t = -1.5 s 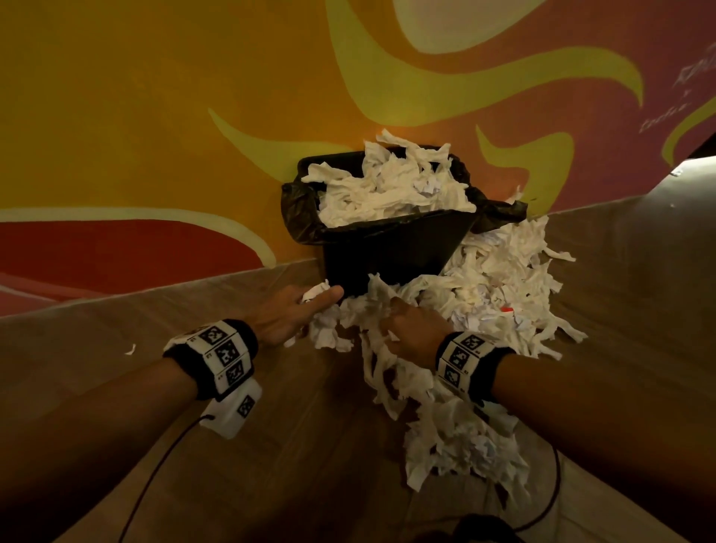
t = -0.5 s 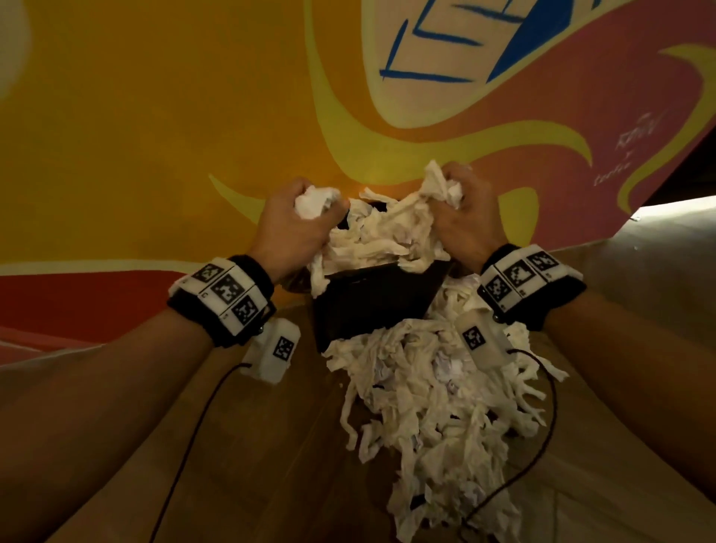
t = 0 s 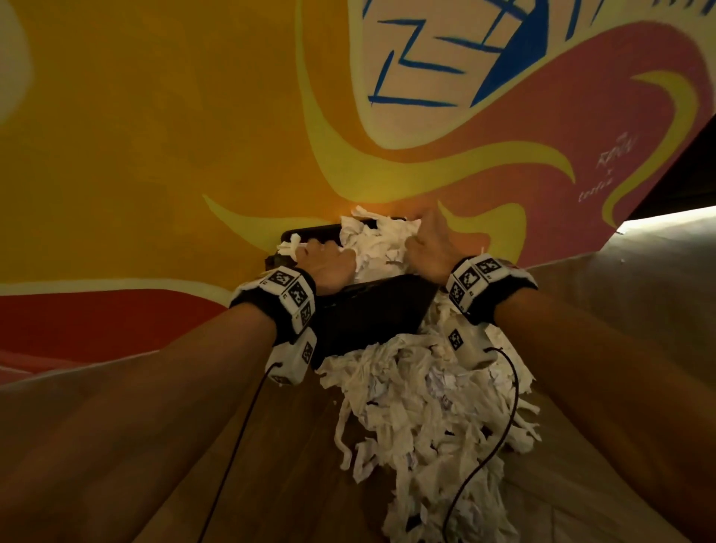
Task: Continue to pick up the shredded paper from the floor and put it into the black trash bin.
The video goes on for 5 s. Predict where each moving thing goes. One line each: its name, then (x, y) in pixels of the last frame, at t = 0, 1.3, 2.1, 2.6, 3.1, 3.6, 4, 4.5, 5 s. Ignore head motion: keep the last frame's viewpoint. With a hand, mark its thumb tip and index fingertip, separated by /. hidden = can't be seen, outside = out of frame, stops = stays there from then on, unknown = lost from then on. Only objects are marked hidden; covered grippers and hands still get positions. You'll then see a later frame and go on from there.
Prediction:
handful of shredded white paper: hidden hidden hidden hidden hidden hidden hidden (422, 404) (412, 447)
left hand: (339, 255)/(335, 268) (370, 268)/(352, 274) (364, 276)/(344, 259) (369, 265)/(351, 284) (408, 384)/(401, 387) (397, 462)/(410, 444) (380, 413)/(392, 398) (346, 413)/(347, 400) (354, 390)/(346, 408)
right hand: (411, 235)/(412, 222) (405, 263)/(401, 263) (398, 268)/(428, 271) (410, 268)/(406, 277) (430, 353)/(417, 352) (475, 479)/(431, 470) (434, 438)/(403, 419) (432, 419)/(416, 400) (422, 458)/(398, 442)

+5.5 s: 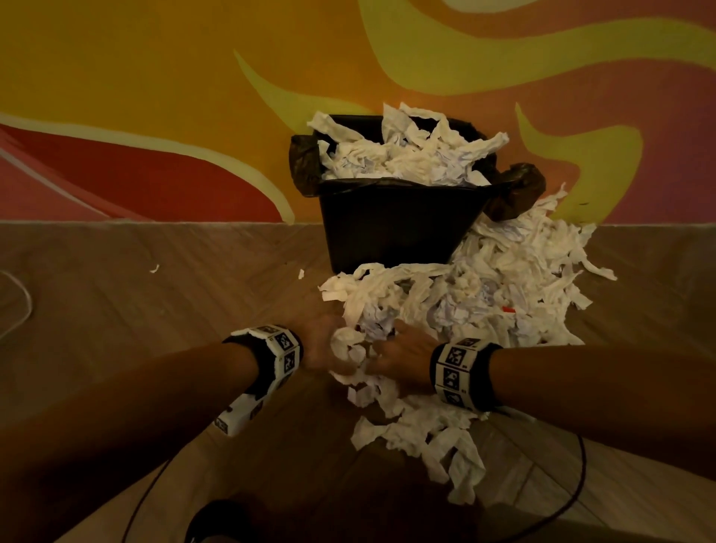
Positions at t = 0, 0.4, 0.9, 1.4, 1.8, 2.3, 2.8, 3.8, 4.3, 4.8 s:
handful of shredded white paper: (347, 343) (353, 341) (335, 319) (298, 294) (349, 343) (353, 338) (367, 208) (385, 143) hidden hidden
handful of shredded white paper: (376, 353) (383, 375) (395, 347) (390, 358) (371, 358) (376, 353) (408, 210) (430, 143) (431, 153) hidden
left hand: (359, 367)/(349, 323) (351, 358)/(356, 331) (333, 320)/(334, 315) (294, 295)/(284, 298) (362, 346)/(361, 330) (365, 358)/(363, 317) (384, 206)/(385, 213) (384, 141)/(376, 157) (361, 152)/(369, 147) (409, 163)/(392, 187)
right hand: (387, 379)/(366, 362) (386, 398)/(373, 359) (380, 370)/(372, 327) (389, 363)/(382, 353) (382, 376)/(362, 356) (360, 367)/(364, 348) (391, 218)/(373, 210) (424, 144)/(436, 160) (432, 162)/(429, 140) (418, 169)/(432, 195)

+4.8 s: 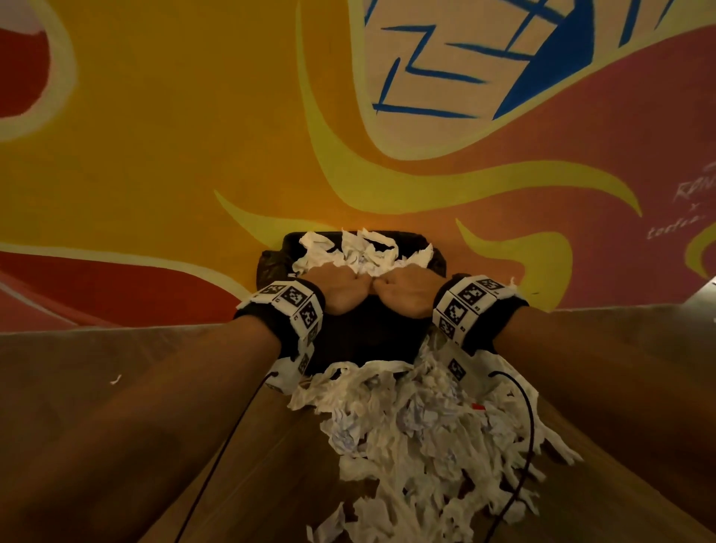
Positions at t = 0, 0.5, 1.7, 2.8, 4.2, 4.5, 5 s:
handful of shredded white paper: hidden hidden hidden (312, 404) (252, 403) (273, 462) (267, 425)
handful of shredded white paper: hidden hidden (371, 402) (375, 389) (306, 434) (316, 451) (328, 418)
left hand: (365, 274)/(352, 295) (369, 280)/(354, 281) (344, 419)/(359, 381) (311, 409)/(322, 370) (256, 420)/(254, 395) (266, 484)/(270, 440) (269, 407)/(282, 416)
right hand: (373, 280)/(388, 303) (381, 278)/(391, 298) (391, 432)/(372, 406) (385, 389)/(381, 375) (310, 469)/(292, 421) (328, 454)/(308, 430) (320, 433)/(320, 415)

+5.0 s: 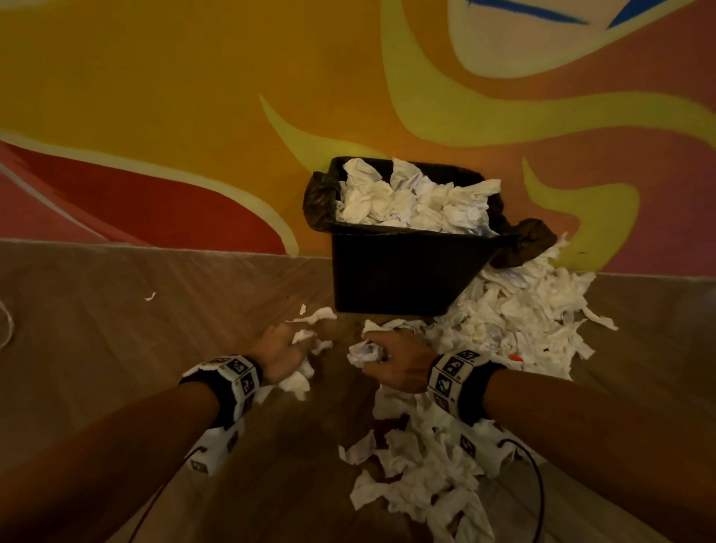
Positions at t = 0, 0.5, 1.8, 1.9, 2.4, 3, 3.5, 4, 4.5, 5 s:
handful of shredded white paper: (304, 353) (317, 349) (408, 177) (407, 192) hidden hidden hidden hidden hidden hidden
handful of shredded white paper: (366, 353) (385, 344) (469, 182) (452, 200) hidden hidden hidden hidden hidden hidden
left hand: (307, 336)/(319, 346) (332, 309)/(332, 333) (396, 178)/(388, 177) (401, 190)/(392, 194) (392, 213)/(390, 212) (416, 209)/(379, 230) (425, 215)/(394, 226) (434, 217)/(414, 215) (408, 346)/(416, 331) (417, 346)/(428, 329)
right hand: (359, 366)/(357, 349) (393, 355)/(385, 352) (490, 139)/(465, 147) (467, 181)/(454, 174) (469, 212)/(441, 206) (436, 217)/(423, 219) (449, 229)/(452, 242) (458, 217)/(452, 194) (451, 362)/(437, 340) (469, 355)/(464, 352)

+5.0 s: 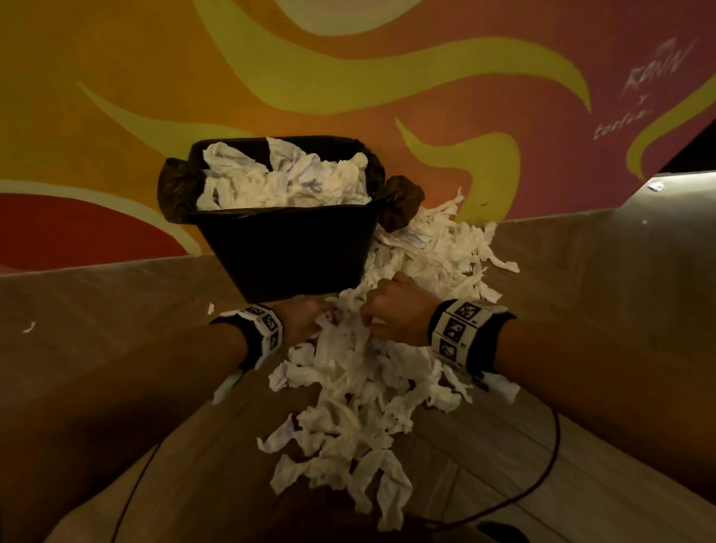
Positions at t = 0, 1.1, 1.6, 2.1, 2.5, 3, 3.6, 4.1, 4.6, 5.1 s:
handful of shredded white paper: hidden hidden hidden hidden (267, 379) (238, 367) (205, 347) (239, 306) (239, 188) (267, 182)
handful of shredded white paper: hidden hidden (349, 419) (368, 383) (352, 342) (322, 319) (332, 315) (302, 301) (325, 164) (311, 178)
left hand: (327, 323)/(338, 304) (285, 352)/(247, 358) (324, 434)/(317, 411) (302, 430)/(312, 417) (283, 367)/(273, 389) (258, 331)/(253, 347) (228, 314)/(221, 325) (250, 281)/(241, 266) (204, 114)/(245, 164) (258, 192)/(255, 141)
right hand: (367, 324)/(365, 321) (330, 418)/(335, 396) (373, 447)/(353, 419) (352, 380)/(353, 375) (333, 335)/(358, 367) (294, 325)/(313, 306) (336, 317)/(312, 319) (294, 324)/(299, 305) (326, 179)/(308, 161) (324, 188)/(314, 166)

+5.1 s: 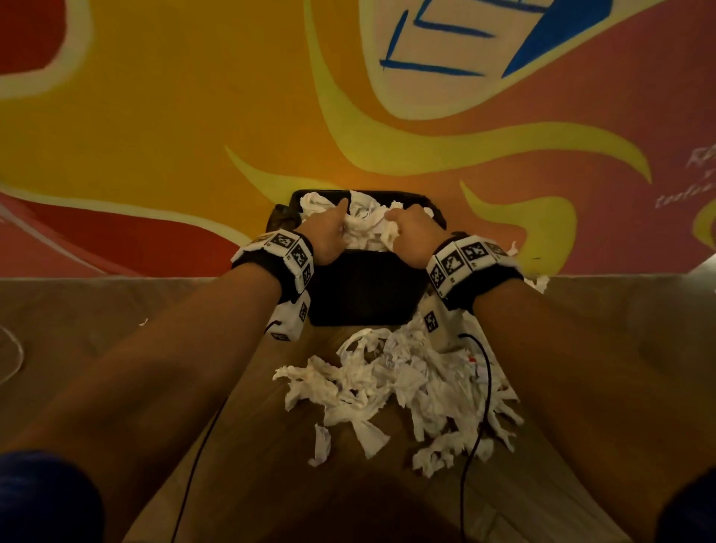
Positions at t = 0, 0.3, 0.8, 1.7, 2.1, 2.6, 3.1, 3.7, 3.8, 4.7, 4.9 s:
handful of shredded white paper: hidden hidden hidden hidden (314, 395) (308, 396) (301, 391) (288, 387) (300, 403) (325, 379) (326, 372)
handful of shredded white paper: hidden hidden hidden hidden (350, 390) (347, 387) (360, 332) (345, 425) (348, 437) (362, 373) (388, 358)
left hand: (343, 236)/(345, 196) (337, 236)/(326, 231) (343, 236)/(329, 255) (328, 281)/(330, 289) (318, 412)/(320, 380) (304, 398)/(316, 392) (308, 345)/(315, 359) (308, 388)/(303, 392) (319, 420)/(313, 400) (333, 390)/(327, 374) (344, 394)/(333, 375)
right hand: (396, 238)/(389, 218) (388, 236)/(387, 225) (376, 243)/(393, 267) (378, 297)/(373, 294) (351, 404)/(338, 367) (356, 379)/(356, 376) (371, 318)/(360, 314) (350, 433)/(334, 402) (351, 429)/(338, 407) (358, 358)/(362, 373) (388, 359)/(386, 344)

